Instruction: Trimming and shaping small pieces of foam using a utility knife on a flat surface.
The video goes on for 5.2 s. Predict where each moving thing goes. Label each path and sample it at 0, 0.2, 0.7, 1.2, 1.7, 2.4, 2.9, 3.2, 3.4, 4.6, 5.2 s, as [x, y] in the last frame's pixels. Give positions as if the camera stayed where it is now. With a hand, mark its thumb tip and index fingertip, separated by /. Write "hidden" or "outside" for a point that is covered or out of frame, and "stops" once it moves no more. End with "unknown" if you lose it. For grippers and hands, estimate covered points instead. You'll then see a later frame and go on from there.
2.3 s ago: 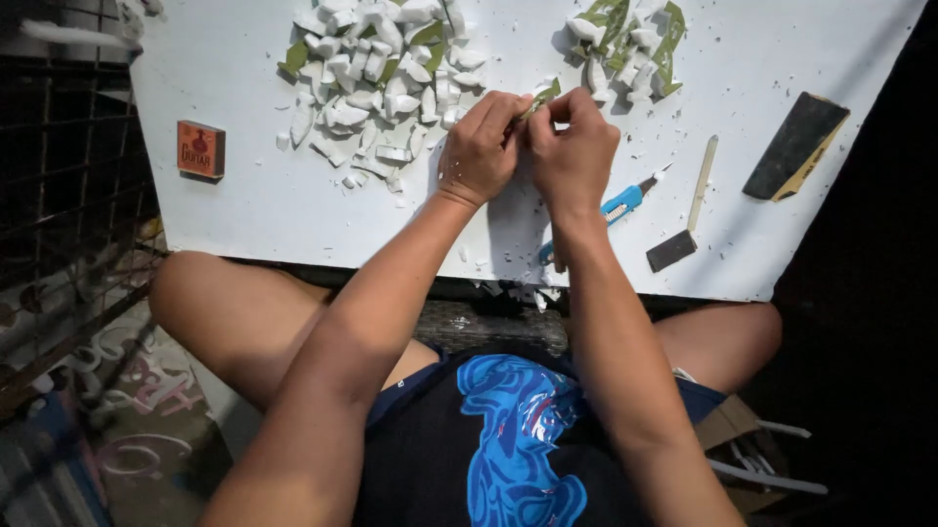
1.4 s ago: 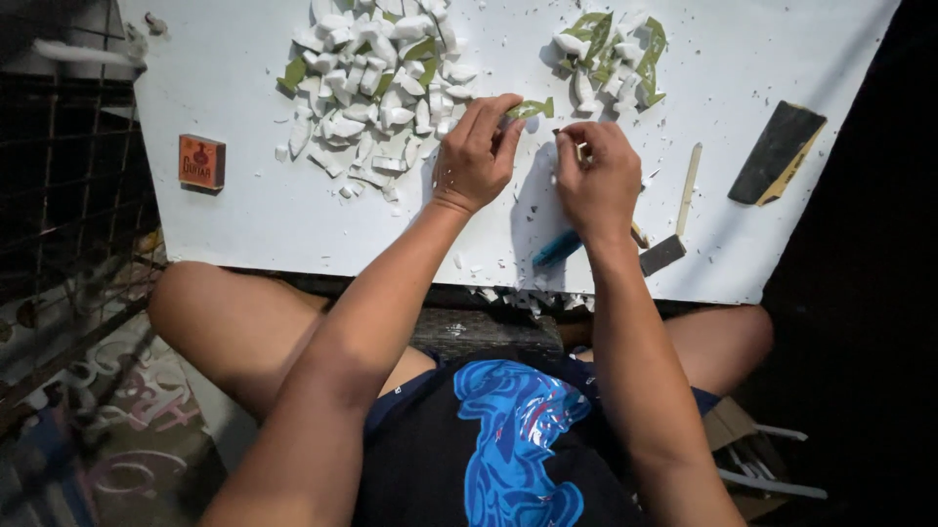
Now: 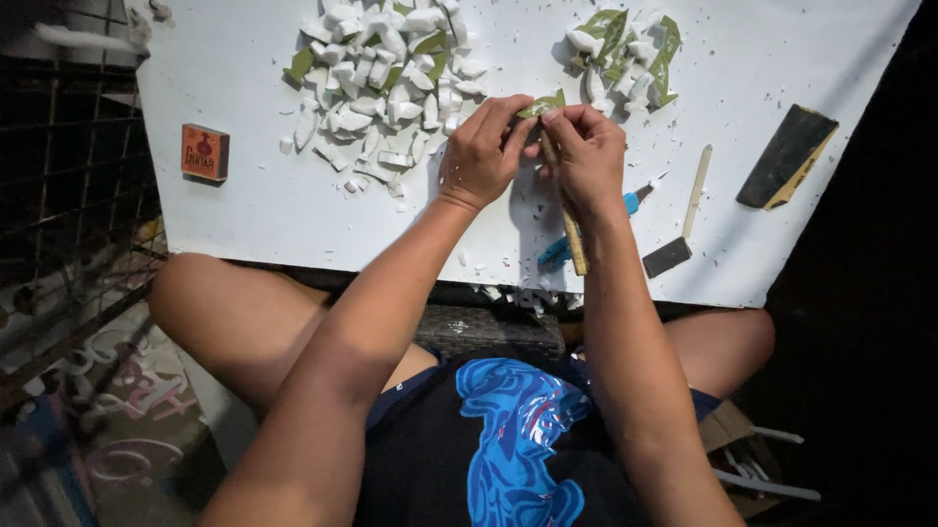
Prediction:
blue utility knife: [621, 206] [621, 206] [621, 206] [621, 206] [621, 206] [621, 206] [621, 206] [621, 206] [621, 206] [621, 206] [631, 226]
wooden-handled carving tool: [564, 208] [560, 206] [555, 205] [574, 199] [694, 134] [697, 127] [695, 129] [693, 130] [695, 129] [667, 146] [631, 137]
fish-shaped green and white foam piece: [541, 105] [541, 105] [541, 107] [544, 102] [550, 107] [615, 19] hidden hidden hidden hidden hidden
leaf-shaped green and white foam piece: hidden hidden hidden hidden hidden hidden hidden outside [507, 3] [518, 118] [525, 131]
left hand: [525, 122]/[529, 100] [526, 122]/[529, 100] [524, 121]/[531, 103] [535, 117]/[531, 97] [527, 116]/[541, 98] [591, 71]/[634, 5] [433, 30]/outside [480, 17]/[475, 15] [492, 26]/[482, 34] [502, 126]/[503, 115] [503, 129]/[497, 114]
right hand: [551, 116]/[548, 117] [550, 116]/[547, 117] [550, 108]/[545, 122] [586, 108]/[582, 114] [733, 35]/[721, 44] [732, 33]/[718, 40] [732, 38]/[716, 43] [728, 40]/[716, 45] [732, 39]/[718, 43] [562, 132]/[566, 111] [606, 230]/[650, 218]

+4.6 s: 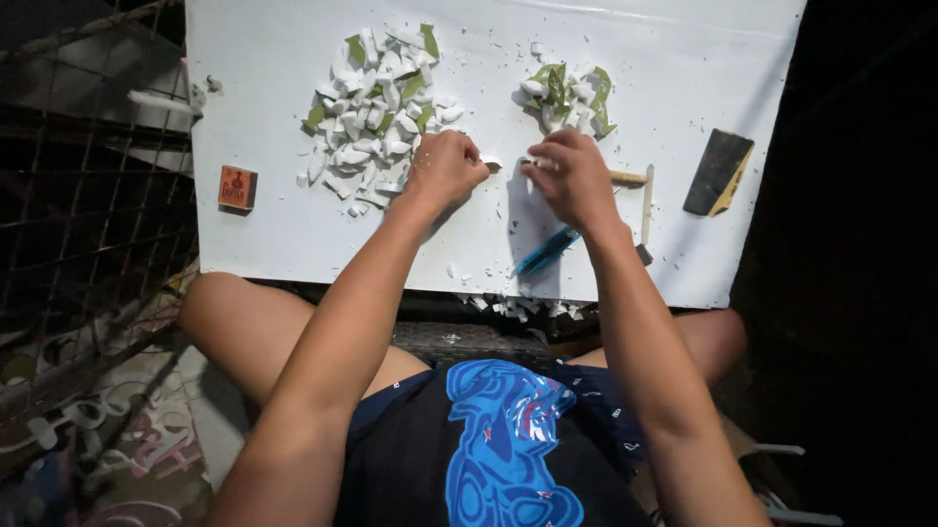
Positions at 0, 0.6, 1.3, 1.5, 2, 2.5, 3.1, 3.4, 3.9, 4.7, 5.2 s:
blue utility knife: [551, 247] [592, 237] [547, 235] [535, 224] [532, 213] [525, 199] [515, 194] [513, 195] [514, 195] [514, 198] [555, 256]
wooden-handled carving tool: [616, 177] [582, 164] stops
left hand: [476, 169]/[477, 161] [477, 171]/[472, 160] [488, 182]/[490, 167] [482, 172]/[492, 160] [475, 172]/[485, 156] [491, 172]/[496, 164] [497, 166]/[493, 166] [495, 166]/[493, 164] [491, 168]/[487, 171] [491, 168]/[488, 172] [481, 172]/[491, 157]
right hand: [526, 170]/[527, 153] [573, 249]/[610, 237] [537, 253]/[548, 216] [526, 240]/[534, 202] [521, 240]/[531, 203] [517, 223]/[523, 195] [514, 223]/[520, 194] [513, 224]/[518, 196] [514, 226]/[519, 197] [515, 231]/[514, 201] [563, 275]/[557, 262]

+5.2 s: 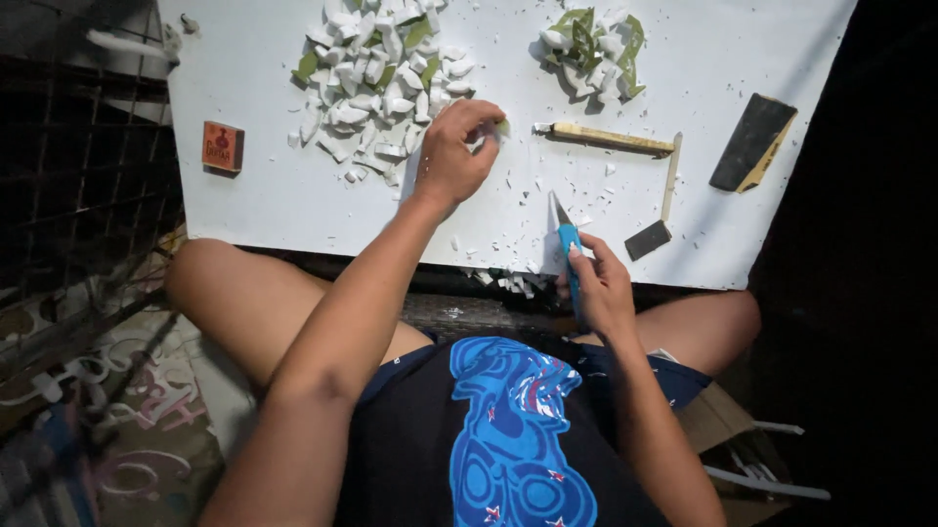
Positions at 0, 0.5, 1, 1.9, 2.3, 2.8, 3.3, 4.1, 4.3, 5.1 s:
blue utility knife: [570, 252] [577, 233] [609, 231] [609, 231] [609, 231] [592, 192] [528, 123] [581, 208] [575, 179] [562, 149]
leaf-shaped green and white foam piece: [500, 127] [496, 129] [528, 162] [528, 176] [504, 122] [511, 123] [516, 105] [501, 117] [503, 117] [508, 120]
left hand: [489, 135]/[501, 118] [489, 141]/[496, 113] [531, 172]/[523, 156] [525, 180]/[523, 164] [500, 126]/[500, 113] [501, 126]/[495, 105] [523, 116]/[511, 96] [511, 129]/[512, 127] [512, 133]/[514, 132] [510, 136]/[512, 123]
right hand: [574, 253]/[567, 237] [569, 237]/[574, 215] [530, 182]/[539, 150] [536, 186]/[524, 191] [607, 137]/[615, 108] [575, 207]/[588, 180] [527, 111]/[532, 105] [548, 206]/[548, 187] [534, 191]/[538, 156] [526, 172]/[534, 134]

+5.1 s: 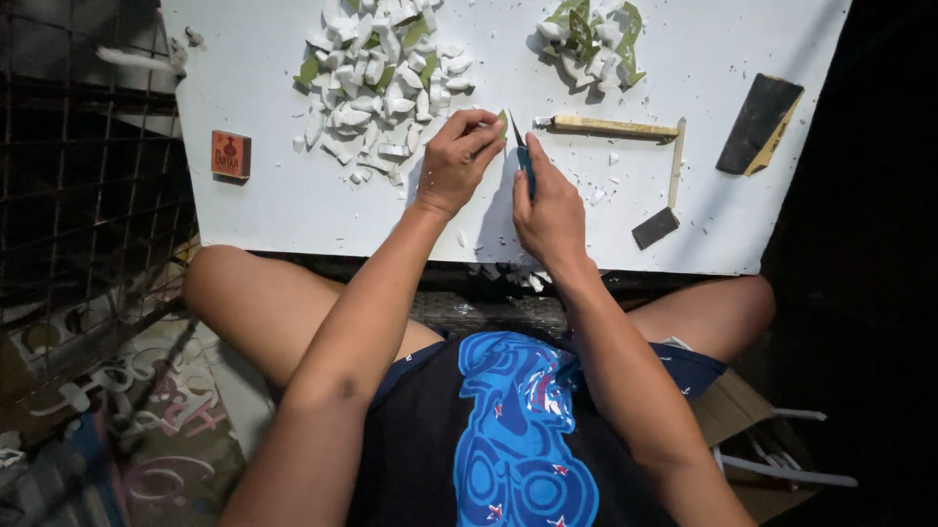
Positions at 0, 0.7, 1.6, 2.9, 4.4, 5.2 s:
blue utility knife: [526, 168] [522, 168] [550, 205] hidden hidden [581, 220]
leaf-shaped green and white foam piece: [501, 123] [500, 121] [502, 126] [531, 149] [526, 149] [515, 129]
left hand: [504, 138]/[505, 126] [504, 140]/[507, 130] [505, 143]/[501, 126] [522, 168]/[521, 160] [526, 173]/[515, 149] [502, 130]/[516, 126]
right hand: [520, 174]/[527, 136] [521, 173]/[522, 138] [545, 219]/[544, 179] [550, 139]/[537, 133] [529, 157]/[528, 151] [580, 230]/[584, 197]

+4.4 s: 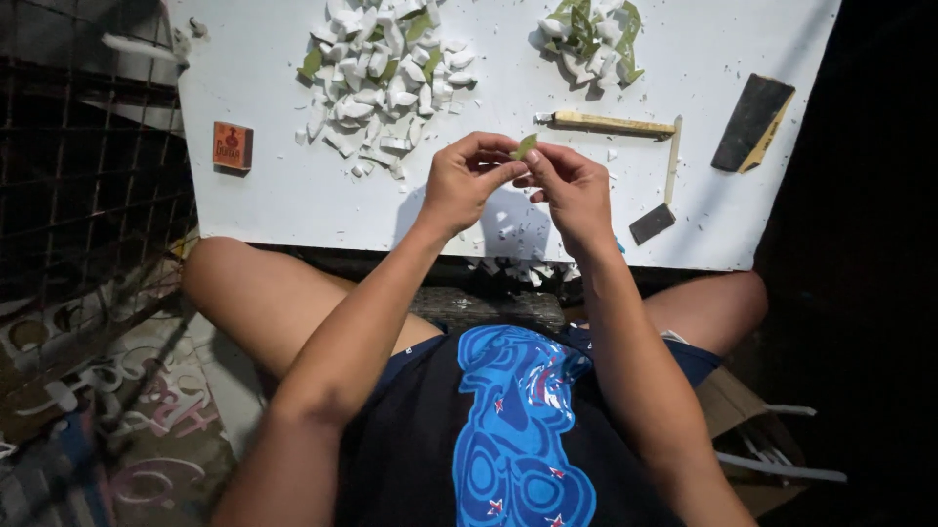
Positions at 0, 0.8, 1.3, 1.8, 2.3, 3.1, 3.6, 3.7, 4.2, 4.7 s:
blue utility knife: hidden [581, 221] [566, 182] [546, 173] [537, 167] [591, 208] [548, 195] [533, 189] stops
leaf-shaped green and white foam piece: [525, 146] [513, 126] [511, 128] [513, 124] [512, 125] [510, 126] [498, 122] [505, 126] stops
left hand: [525, 170]/[515, 146] [500, 128]/[515, 123] [499, 125]/[518, 115] [496, 122]/[517, 113] [497, 120]/[516, 116] [503, 121]/[514, 117] [506, 141]/[497, 115] [503, 143]/[503, 125] [505, 134]/[503, 136] [503, 139]/[501, 140]
right hand: [528, 154]/[527, 148] [578, 227]/[582, 194] [582, 188]/[570, 158] [569, 187]/[555, 156] [569, 188]/[552, 156] [612, 222]/[606, 191] [537, 207]/[553, 185] [522, 198]/[541, 160] [518, 192]/[534, 155] [518, 193]/[529, 155]

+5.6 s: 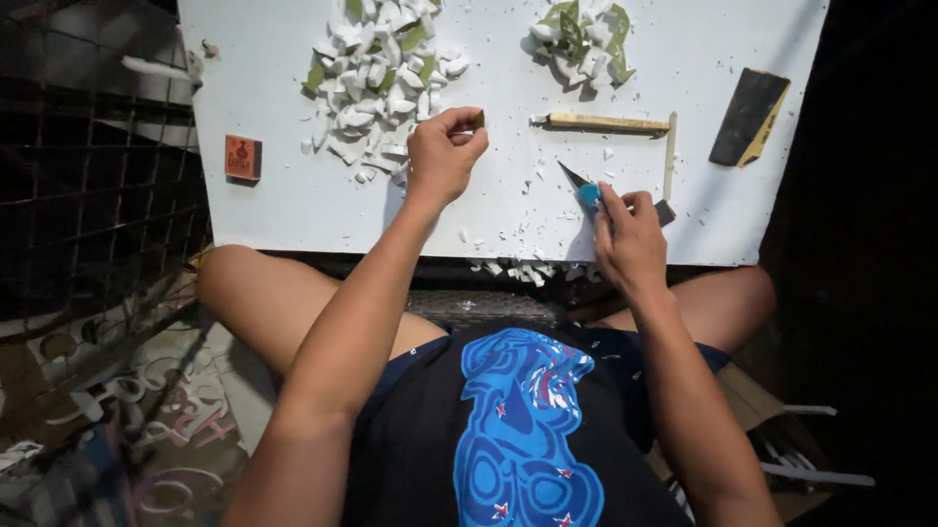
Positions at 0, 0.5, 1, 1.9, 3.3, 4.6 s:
blue utility knife: [592, 201] [608, 226] stops
leaf-shaped green and white foam piece: [476, 122] [523, 127] [513, 122] [523, 99] stops
left hand: [483, 137]/[481, 117] [524, 148]/[523, 122] [521, 137]/[509, 107] [513, 99]/[527, 79] [516, 94]/[529, 84] [518, 98]/[531, 88]
right hand: [602, 216]/[599, 189] [523, 118]/[524, 116] [592, 143]/[571, 165] [589, 131]/[586, 100] [539, 91]/[535, 98] [537, 97]/[531, 108]

